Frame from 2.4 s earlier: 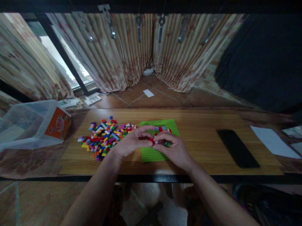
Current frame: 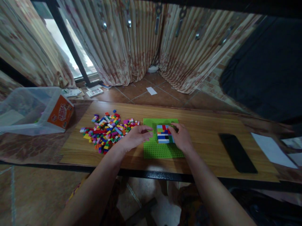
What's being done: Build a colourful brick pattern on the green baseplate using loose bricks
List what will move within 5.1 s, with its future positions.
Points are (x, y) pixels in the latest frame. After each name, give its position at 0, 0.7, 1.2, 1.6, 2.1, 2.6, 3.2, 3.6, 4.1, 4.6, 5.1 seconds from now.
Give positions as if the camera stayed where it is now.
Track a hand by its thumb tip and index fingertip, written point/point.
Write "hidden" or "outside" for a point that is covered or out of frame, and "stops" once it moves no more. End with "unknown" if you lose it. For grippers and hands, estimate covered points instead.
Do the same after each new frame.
long red brick: hidden hidden hidden hidden hidden (136, 129) (144, 126) (156, 132) (163, 134) (154, 138) (132, 133)
left hand: (154, 135)/(155, 132) (148, 129)/(146, 127) (132, 127)/(133, 126) (128, 140)/(133, 141) (134, 128)/(136, 127) (133, 131)/(135, 130) (143, 128)/(144, 127) (154, 133)/(156, 135) (161, 134)/(160, 136) (151, 138)/(153, 140) (127, 133)/(132, 132)
right hand: (169, 126)/(170, 125) (175, 123)/(171, 124) (182, 123)/(178, 123) (167, 130)/(164, 130) (167, 130)/(163, 131) (180, 125)/(176, 125) (181, 124)/(175, 125) (177, 127)/(172, 126) (164, 137)/(160, 134) (160, 140)/(158, 139) (141, 148)/(139, 151)

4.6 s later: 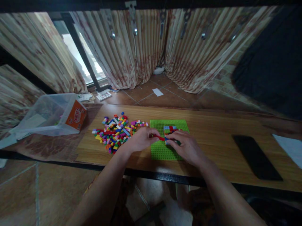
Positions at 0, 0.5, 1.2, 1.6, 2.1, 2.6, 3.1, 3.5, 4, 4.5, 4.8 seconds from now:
long red brick: (161, 139) (139, 134) stops
long light blue brick: hidden hidden hidden (125, 129) (161, 133) (170, 137) (170, 135) stops
left hand: (158, 139)/(160, 141) (135, 134)/(139, 133) (125, 135)/(127, 131) (126, 131)/(126, 131) (159, 135)/(157, 141) (169, 135)/(163, 143) (163, 134)/(163, 137) (165, 133)/(165, 136) (165, 133)/(165, 136) (164, 133)/(165, 137) (153, 126)/(154, 129)
right hand: (168, 141)/(165, 140) (148, 149)/(147, 152) (146, 149)/(146, 153) (149, 147)/(149, 151) (169, 136)/(165, 131) (173, 137)/(169, 136) (175, 135)/(173, 134) (177, 132)/(176, 131) (175, 130)/(177, 128) (176, 129)/(176, 127) (193, 122)/(190, 123)

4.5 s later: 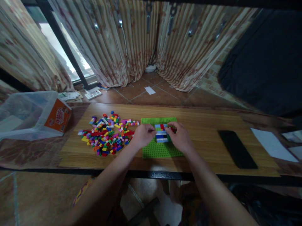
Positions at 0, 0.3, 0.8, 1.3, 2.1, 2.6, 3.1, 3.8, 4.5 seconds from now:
long red brick: (129, 133) (129, 133) (129, 133) (129, 133) (151, 134) (160, 134) stops
left hand: (155, 132)/(156, 135) (143, 125)/(145, 128) (124, 130)/(127, 131) (125, 139)/(127, 135) (146, 135)/(147, 138) (155, 135)/(157, 137) (157, 134)/(156, 136) (158, 134)/(156, 134) (158, 134)/(155, 134)
right hand: (166, 127)/(167, 126) (182, 120)/(180, 121) (181, 120)/(178, 122) (176, 122)/(174, 124) (176, 122)/(174, 124) (168, 127)/(165, 129) (165, 131)/(165, 131) stops

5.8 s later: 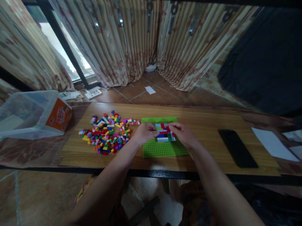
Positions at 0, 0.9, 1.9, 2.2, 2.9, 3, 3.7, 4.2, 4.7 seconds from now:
small blue brick: hidden hidden hidden hidden (130, 139) (140, 136) (170, 134) stops
left hand: (159, 133)/(156, 134) (125, 115)/(125, 117) (126, 130)/(125, 134) (123, 126)/(120, 132) (124, 125)/(124, 130) (129, 126)/(129, 130) (168, 150)/(173, 141) (169, 149)/(174, 139) (169, 150)/(173, 136)
right hand: (169, 127)/(166, 128) (140, 144)/(136, 144) (136, 144)/(133, 141) (127, 149)/(122, 144) (130, 141)/(130, 142) (143, 138)/(143, 139) (172, 136)/(173, 139) (171, 135)/(174, 139) (171, 131)/(174, 135)

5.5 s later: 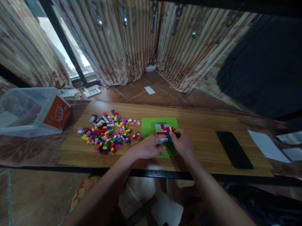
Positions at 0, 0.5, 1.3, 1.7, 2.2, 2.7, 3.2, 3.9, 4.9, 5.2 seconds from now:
small blue brick: hidden hidden hidden hidden hidden (135, 131) (152, 133) (168, 134) stops
left hand: (165, 149)/(171, 142) (140, 127)/(142, 124) (97, 112)/(98, 109) (94, 114)/(96, 112) (104, 115)/(105, 112) (136, 129)/(136, 136) (154, 135)/(155, 134) (161, 145)/(166, 145) (165, 148)/(170, 141) (166, 149)/(171, 144)
right hand: (170, 131)/(172, 134) (174, 126)/(173, 129) (118, 156)/(116, 153) (109, 155)/(109, 152) (110, 151)/(111, 150) (137, 133)/(136, 132) (154, 135)/(153, 137) (171, 135)/(171, 139) (170, 135)/(172, 137) (170, 134)/(173, 137)

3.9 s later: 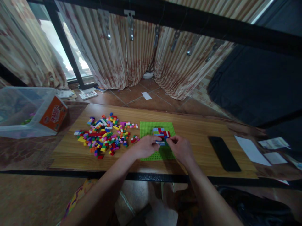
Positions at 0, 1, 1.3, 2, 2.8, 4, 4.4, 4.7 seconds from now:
left hand: (159, 148)/(163, 149) (163, 151)/(167, 145) (163, 152)/(167, 147) (163, 152)/(166, 146) (162, 152)/(164, 148) (154, 147)/(158, 144) (149, 141)/(153, 136) (142, 133)/(143, 130)
right hand: (168, 139)/(168, 143) (166, 139)/(169, 141) (167, 138)/(169, 140) (165, 135)/(168, 136) (165, 135)/(168, 137) (167, 132)/(168, 138) (175, 129)/(174, 134) (175, 126)/(173, 130)

